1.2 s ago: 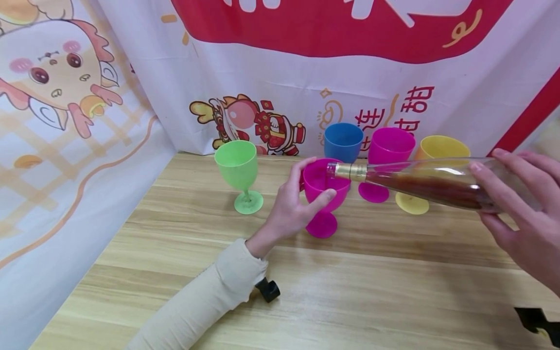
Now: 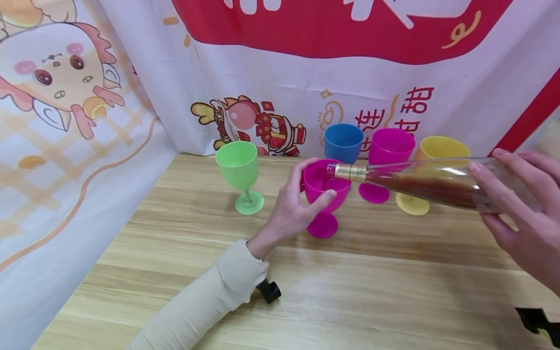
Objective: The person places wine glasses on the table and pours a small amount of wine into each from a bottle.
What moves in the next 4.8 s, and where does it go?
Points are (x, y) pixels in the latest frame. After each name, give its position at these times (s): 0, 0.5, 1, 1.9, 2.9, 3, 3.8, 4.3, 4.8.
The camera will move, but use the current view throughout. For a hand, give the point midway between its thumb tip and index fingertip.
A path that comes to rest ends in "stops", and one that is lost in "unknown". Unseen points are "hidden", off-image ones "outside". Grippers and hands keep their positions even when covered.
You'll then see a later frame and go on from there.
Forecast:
clear glass wine bottle: (442, 182) (442, 181) (439, 182) (412, 191) (406, 191) (408, 191) (417, 184) stops
magenta plastic goblet: (326, 193) (326, 194) (326, 194) (326, 193) (306, 172) (305, 169) (299, 160) stops
left hand: (320, 176) (321, 176) (321, 176) (320, 174) (300, 148) (299, 146) (293, 139) (296, 135) (277, 143)
right hand: (474, 188) (474, 188) (467, 185) (435, 203) (412, 210) (412, 209) (418, 208) stops

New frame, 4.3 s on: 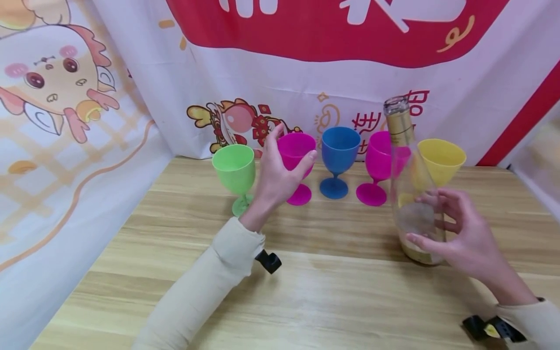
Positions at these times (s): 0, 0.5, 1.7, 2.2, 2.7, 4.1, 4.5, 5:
green plastic goblet: (236, 176) (236, 176) (239, 176) (250, 181) (275, 196) (310, 208) stops
left hand: (293, 138) (274, 146) (227, 157) (241, 162) (267, 175) (308, 186) stops
right hand: (415, 212) (415, 212) (412, 217) (410, 216) (415, 219) (440, 201) (441, 200) (446, 198)

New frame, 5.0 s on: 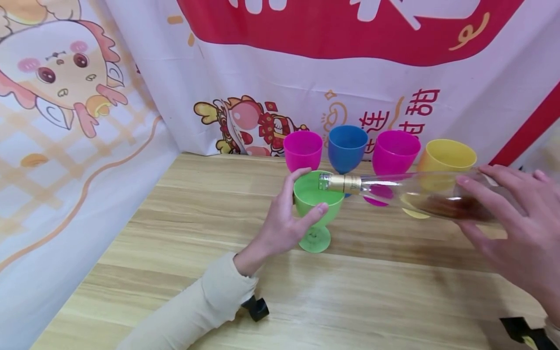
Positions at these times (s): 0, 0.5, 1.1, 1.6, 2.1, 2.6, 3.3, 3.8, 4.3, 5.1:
clear glass wine bottle: (427, 194) (430, 192) (432, 191) (435, 190) stops
right hand: (456, 200) (460, 200) (466, 198) (468, 197) (474, 192) (469, 196) (472, 194) stops

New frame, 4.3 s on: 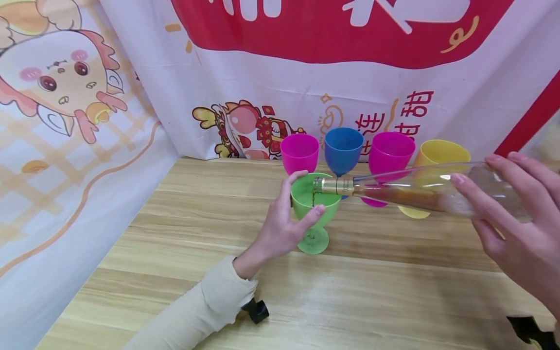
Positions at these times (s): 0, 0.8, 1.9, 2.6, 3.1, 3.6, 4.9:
clear glass wine bottle: (426, 188) (428, 188) (428, 187) (430, 187) (428, 188) (416, 199) (512, 172)
green plastic goblet: (315, 208) (315, 209) (315, 209) (316, 208) (315, 209) (314, 208) (259, 179)
left hand: (311, 189) (312, 189) (312, 189) (313, 189) (312, 189) (308, 188) (251, 158)
right hand: (463, 192) (463, 189) (466, 187) (463, 187) (457, 190) (443, 206) (483, 192)

